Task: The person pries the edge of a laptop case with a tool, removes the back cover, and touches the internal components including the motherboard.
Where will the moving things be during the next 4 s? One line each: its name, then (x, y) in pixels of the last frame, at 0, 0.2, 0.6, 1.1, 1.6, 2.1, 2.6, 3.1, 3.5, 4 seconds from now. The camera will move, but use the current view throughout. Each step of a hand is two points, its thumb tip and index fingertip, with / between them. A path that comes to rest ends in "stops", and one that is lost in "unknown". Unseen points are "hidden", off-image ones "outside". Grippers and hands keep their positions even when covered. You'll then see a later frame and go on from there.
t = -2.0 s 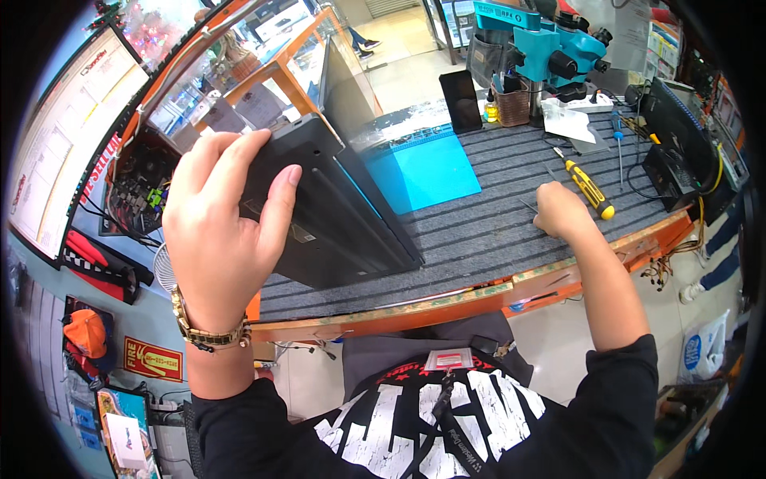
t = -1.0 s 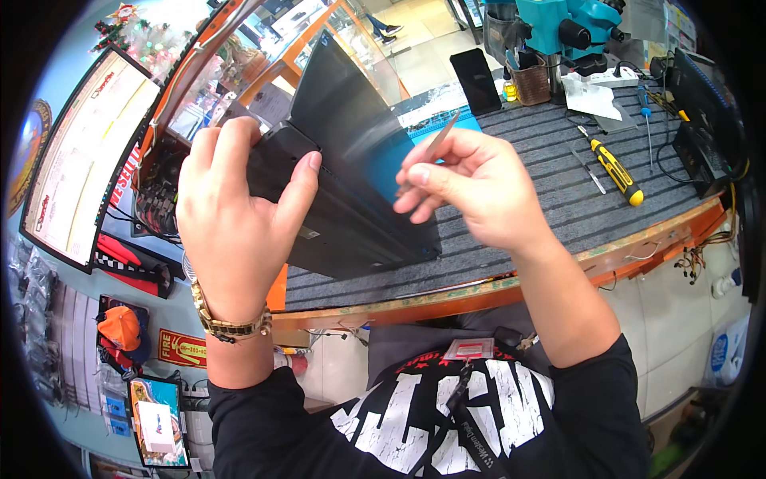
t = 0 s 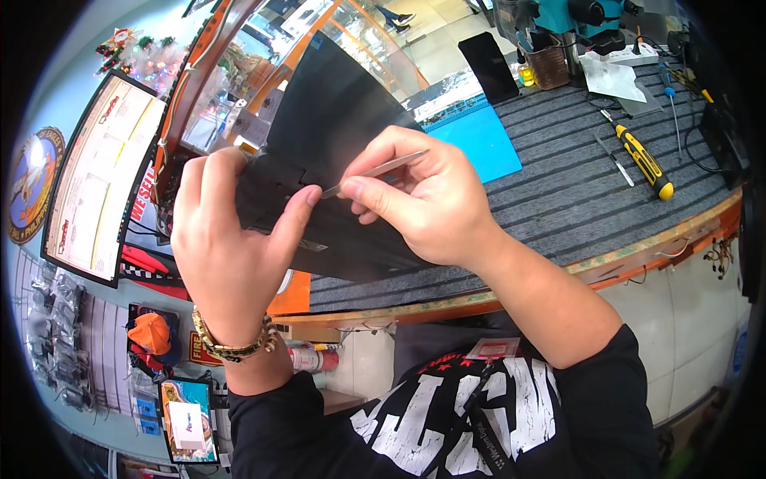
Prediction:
black laptop: (329, 162) (325, 161) (326, 166) (322, 163) (322, 165) (319, 177) (341, 180) (351, 176) (349, 222) (334, 191)
laptop back cover: (323, 239) (324, 242) (319, 245) (317, 244) (309, 241) (304, 244) (313, 243) (318, 244) (333, 261) (325, 205)
thin metal pry tool: (377, 170) (381, 169) (373, 183) (381, 190) (369, 184) (374, 200) (406, 212) (405, 210) (402, 214) (434, 194)
left hand: (294, 186)/(248, 159) (299, 189)/(250, 157) (278, 178)/(243, 161) (276, 160)/(245, 168) (262, 167)/(241, 172) (256, 185)/(237, 183) (255, 177)/(237, 178) (256, 174)/(235, 180) (276, 193)/(238, 180) (288, 288)/(283, 285)
right hand: (349, 189)/(356, 187) (353, 184)/(359, 185) (347, 194)/(353, 194) (352, 201)/(360, 199) (348, 198)/(355, 194) (353, 209)/(358, 207) (389, 222)/(385, 223) (389, 230)/(383, 230) (393, 217)/(386, 222) (425, 195)/(414, 195)

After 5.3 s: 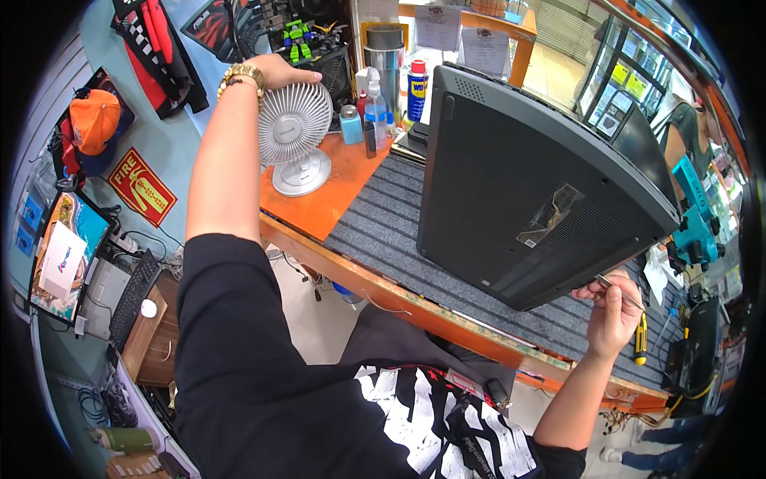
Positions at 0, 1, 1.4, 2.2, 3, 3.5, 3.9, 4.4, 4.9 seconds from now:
laptop back cover: (539, 198) (515, 233) (508, 223) stops
thin metal pry tool: (620, 293) (608, 284) (607, 280) (609, 278) (604, 289) (617, 275) (615, 277) (609, 287) (609, 284)
small white desk fan: (293, 129) (403, 218) stops
left hand: (319, 82)/(286, 84) (644, 230)/(676, 207) (644, 228)/(664, 199) (629, 217)/(657, 191) (631, 219)/(658, 195) (629, 227)/(660, 200) stops

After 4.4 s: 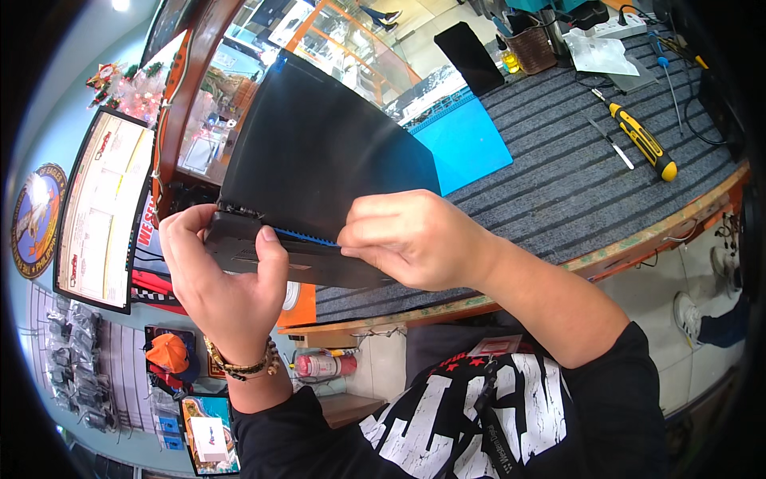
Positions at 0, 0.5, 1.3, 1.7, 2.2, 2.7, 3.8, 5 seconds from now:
black laptop: (316, 194) (315, 195) (325, 202) (332, 204) (332, 207) (331, 207) (332, 213) (325, 219)
laptop back cover: (304, 263) (303, 264) (310, 270) (313, 270) (313, 273) (314, 273) (316, 276) (310, 285)
thin metal pry tool: (353, 247) (363, 238) (413, 245) (428, 251) (422, 264) (432, 250) (447, 261) (442, 268)
left hand: (258, 230)/(216, 212) (258, 231)/(216, 211) (257, 237)/(216, 210) (251, 234)/(215, 205) (254, 239)/(217, 209) (253, 239)/(216, 207) (255, 244)/(214, 207) (254, 254)/(215, 206)
right hand: (354, 251)/(356, 245) (357, 248)/(357, 244) (404, 256)/(399, 255) (418, 258)/(417, 256) (422, 264)/(421, 261) (424, 257)/(421, 258) (441, 267)/(438, 263) (448, 271)/(446, 266)

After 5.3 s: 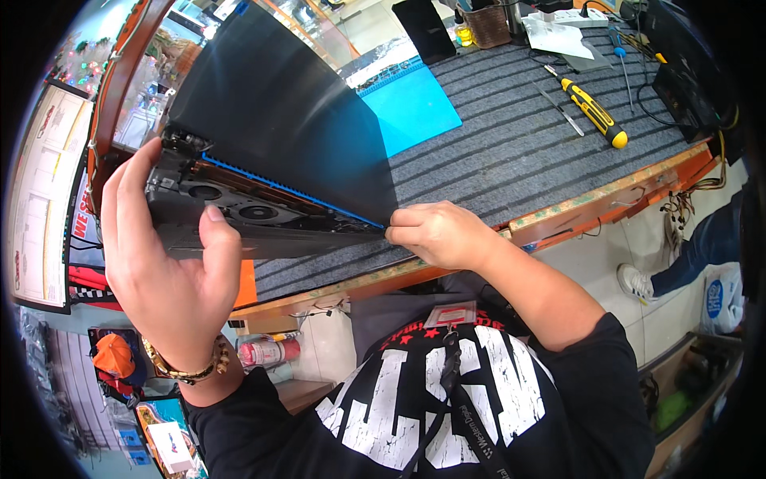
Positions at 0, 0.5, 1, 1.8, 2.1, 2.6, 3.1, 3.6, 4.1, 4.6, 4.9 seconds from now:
black laptop: (278, 162) (264, 180) (216, 203) (141, 222) (142, 244) (156, 256) (165, 257) (165, 261) (162, 258) (165, 252) (169, 247)
laptop back cover: (261, 242) (245, 250) (188, 270) (175, 298) (181, 305) (188, 314) (198, 342) (196, 346) (199, 352) (189, 355) (198, 363)
thin metal pry tool: (412, 210) (444, 182) (496, 122) hidden hidden hidden hidden (430, 187) stops
left hand: (193, 213)/(155, 142) (200, 214)/(152, 158) (193, 254)/(145, 187) (166, 285)/(107, 247) (104, 267)/(95, 237) (155, 218)/(143, 191) (159, 208)/(146, 196) (158, 205)/(145, 193) (156, 200)/(143, 188) (154, 193)/(146, 187) (157, 193)/(151, 187)
right hand: (400, 240)/(397, 237) (427, 192)/(430, 198) (506, 132)/(518, 126) (205, 266)/(156, 228) (211, 283)/(163, 254) (228, 312)/(184, 291) (249, 360)/(212, 352) (251, 370)/(214, 365) (259, 379)/(222, 376) (246, 385)/(208, 380) (262, 406)/(224, 398)

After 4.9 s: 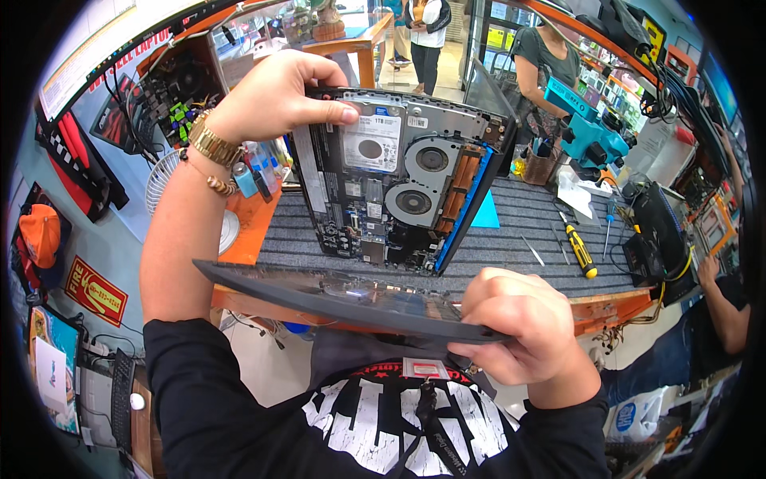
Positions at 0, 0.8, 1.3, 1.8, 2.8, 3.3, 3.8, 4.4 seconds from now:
black laptop: (399, 177) (392, 184) (395, 186) (394, 186) (366, 172) (351, 184) stops
laptop back cover: (353, 299) (490, 299) (536, 283) (546, 317) (549, 320) (553, 271) stops
left hand: (349, 120)/(335, 107) (342, 131)/(323, 117) (335, 128)/(322, 114) (337, 128)/(325, 117) (312, 122)/(309, 112) (280, 135)/(281, 119) (279, 139)/(280, 120) (291, 137)/(292, 119)
right hand: (449, 350)/(460, 325) (604, 318)/(625, 296) (646, 294)/(655, 272) (658, 309)/(655, 274) (648, 310)/(648, 303) (629, 293)/(634, 289) (624, 296)/(629, 292) (624, 297)/(629, 294)

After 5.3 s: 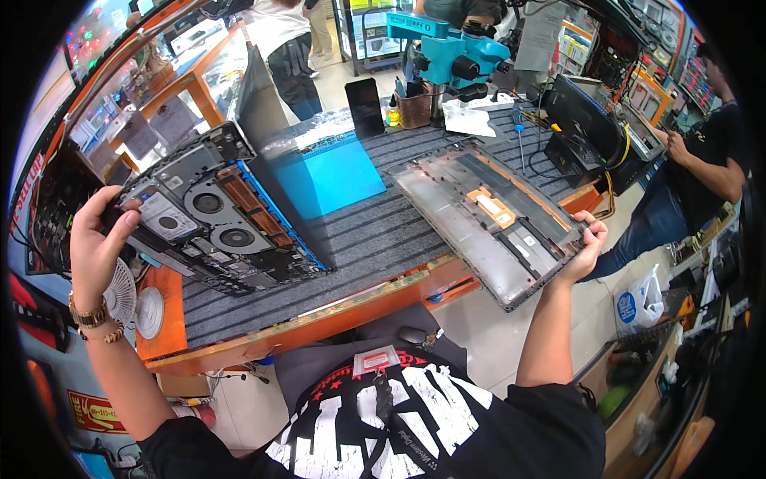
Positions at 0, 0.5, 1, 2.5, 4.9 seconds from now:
laptop back cover: (491, 219) (490, 217) (490, 213) (481, 212) (590, 314)
left hand: (134, 214)/(132, 199) (135, 213)/(134, 195) (127, 205)/(126, 192) (96, 248)/(93, 267) (118, 206)/(123, 168)
right hand: (589, 233)/(591, 228) (592, 229)/(592, 225) (592, 225)/(593, 221) (585, 216)/(586, 211) (655, 361)/(661, 346)

